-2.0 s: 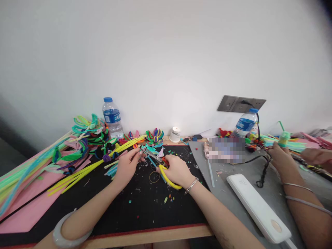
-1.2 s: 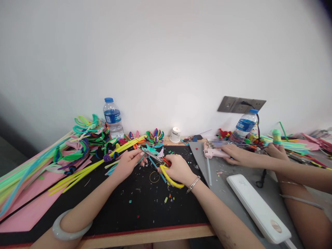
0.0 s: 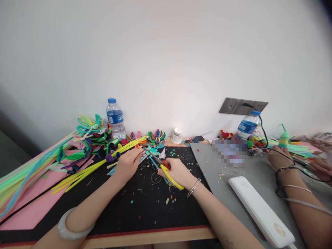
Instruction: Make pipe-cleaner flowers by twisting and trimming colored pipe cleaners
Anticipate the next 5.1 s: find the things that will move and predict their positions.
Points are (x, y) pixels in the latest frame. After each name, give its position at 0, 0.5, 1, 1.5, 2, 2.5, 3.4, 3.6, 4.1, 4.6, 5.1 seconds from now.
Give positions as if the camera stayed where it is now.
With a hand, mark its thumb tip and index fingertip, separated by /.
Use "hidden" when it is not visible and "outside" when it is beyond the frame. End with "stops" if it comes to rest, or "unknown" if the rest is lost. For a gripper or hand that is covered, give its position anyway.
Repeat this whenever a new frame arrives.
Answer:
teal and pink pipe-cleaner petal: (144, 151) (143, 150) (143, 152) (143, 151) (142, 148) (141, 147) (137, 159) (136, 160) (138, 152) (143, 148) (142, 148)
left hand: (143, 153)/(146, 152) (141, 151)/(143, 150) (144, 152)/(145, 153) (143, 151)/(144, 153) (141, 150)/(142, 151) (140, 149)/(141, 150) (142, 151)/(142, 152) (141, 155)/(139, 156) (144, 152)/(142, 144) (141, 150)/(143, 149) (141, 150)/(142, 150)

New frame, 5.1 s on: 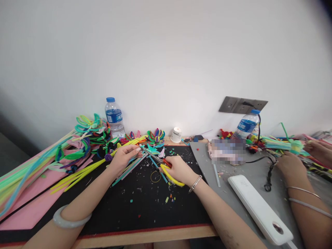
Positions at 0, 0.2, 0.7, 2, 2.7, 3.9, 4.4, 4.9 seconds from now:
scissors with red and yellow handles: (163, 165) (165, 164) (165, 162) (175, 151) (168, 161) (168, 165) (178, 151) (179, 154)
teal and pink pipe-cleaner petal: (141, 147) (141, 150) (143, 148) (147, 153) (145, 152) (146, 152) (144, 153) (148, 160)
left hand: (141, 149)/(141, 149) (140, 150)/(139, 152) (143, 149)/(143, 151) (147, 152)/(148, 153) (147, 151)/(149, 154) (148, 153)/(148, 158) (147, 151)/(148, 152) (149, 153)/(150, 152)
right hand: (160, 169)/(168, 170) (161, 169)/(169, 169) (162, 171)/(168, 161) (176, 153)/(180, 156) (166, 166)/(172, 162) (168, 168)/(172, 167) (178, 152)/(182, 156) (181, 155)/(183, 155)

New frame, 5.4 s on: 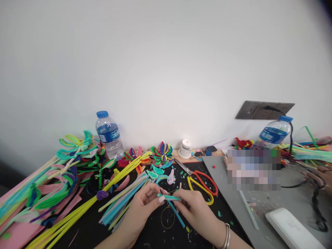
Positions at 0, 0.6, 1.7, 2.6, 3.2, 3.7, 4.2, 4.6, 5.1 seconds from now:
teal and pink pipe-cleaner petal: (169, 198) (170, 198) (171, 197) (171, 201) (170, 197) (172, 206) (175, 199) (173, 200) (177, 189)
left hand: (164, 197)/(160, 194) (167, 197)/(168, 204) (169, 200)/(167, 208) (171, 203)/(168, 213) (171, 201)/(167, 211) (174, 207)/(169, 216) (172, 203)/(169, 213) (170, 202)/(166, 214) (174, 210)/(167, 222)
right hand: (175, 200)/(172, 203) (179, 195)/(175, 198) (174, 197)/(181, 207) (175, 196)/(181, 207) (174, 195)/(177, 206) (172, 198)/(179, 210) (176, 191)/(184, 203) (176, 193)/(183, 205) (184, 182)/(192, 193)

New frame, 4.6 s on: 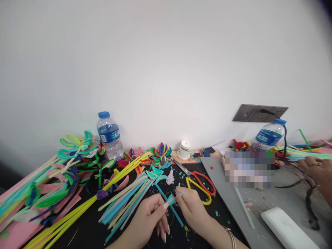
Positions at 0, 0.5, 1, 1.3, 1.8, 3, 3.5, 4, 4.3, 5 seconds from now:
teal and pink pipe-cleaner petal: (172, 199) (176, 189) (183, 166) stops
pale pink pipe cleaner: hidden hidden hidden hidden hidden hidden (146, 186) (126, 183) (149, 212) (161, 227)
teal pipe cleaner: hidden hidden hidden hidden hidden hidden (148, 183) (130, 186) (152, 213) (163, 228)
left hand: (169, 201)/(165, 213) (173, 209)/(166, 221) (155, 197)/(157, 194) (136, 180)/(138, 179) (137, 179)/(140, 179) (140, 179)/(145, 177) (138, 184)/(147, 173) (128, 172)/(136, 176) (160, 192)/(156, 211) (169, 208)/(165, 242)
right hand: (175, 193)/(182, 204) (183, 182)/(190, 193) (183, 180)/(181, 188) (183, 181)/(182, 192) (183, 182)/(181, 193) (183, 183)/(182, 195) (182, 184)/(182, 196) (183, 183)/(181, 195) (178, 192)/(177, 201) (170, 203)/(175, 213)

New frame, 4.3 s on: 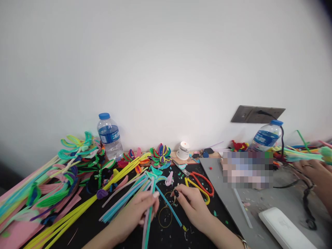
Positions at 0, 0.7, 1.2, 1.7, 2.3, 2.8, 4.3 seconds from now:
pale pink pipe cleaner: (148, 211) (159, 227) (160, 224) (162, 232) (159, 231) (159, 238) (163, 203)
teal pipe cleaner: (151, 212) (162, 226) (163, 222) (165, 229) (161, 230) (161, 237) (160, 219)
left hand: (158, 192)/(155, 211) (168, 208)/(163, 241) (168, 209)/(161, 240) (171, 213)/(165, 237) (170, 211)/(171, 226) (175, 221)/(170, 236) (162, 195)/(161, 205)
right hand: (177, 192)/(175, 201) (168, 203)/(173, 212) (166, 203)/(172, 211) (166, 200)/(172, 206) (165, 204)/(171, 205) (165, 210)/(171, 211) (169, 199)/(170, 199)

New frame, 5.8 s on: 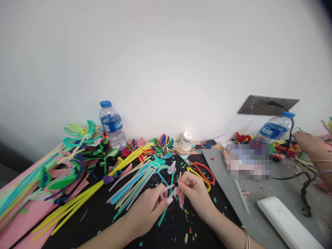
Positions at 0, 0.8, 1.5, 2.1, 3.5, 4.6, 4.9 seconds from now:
pale pink pipe cleaner: (169, 190) (167, 186) (159, 185) (153, 183) hidden hidden hidden
teal pipe cleaner: (165, 210) (165, 210) (170, 199) (165, 184) (165, 189) (173, 189) (172, 189)
left hand: (169, 197)/(163, 205) (160, 187)/(158, 199) unknown
right hand: (175, 182)/(181, 187) (176, 180)/(181, 189) (175, 192)/(173, 189) (173, 189)/(172, 189) (176, 184)/(177, 184) (178, 178)/(182, 183) (178, 177)/(181, 181)

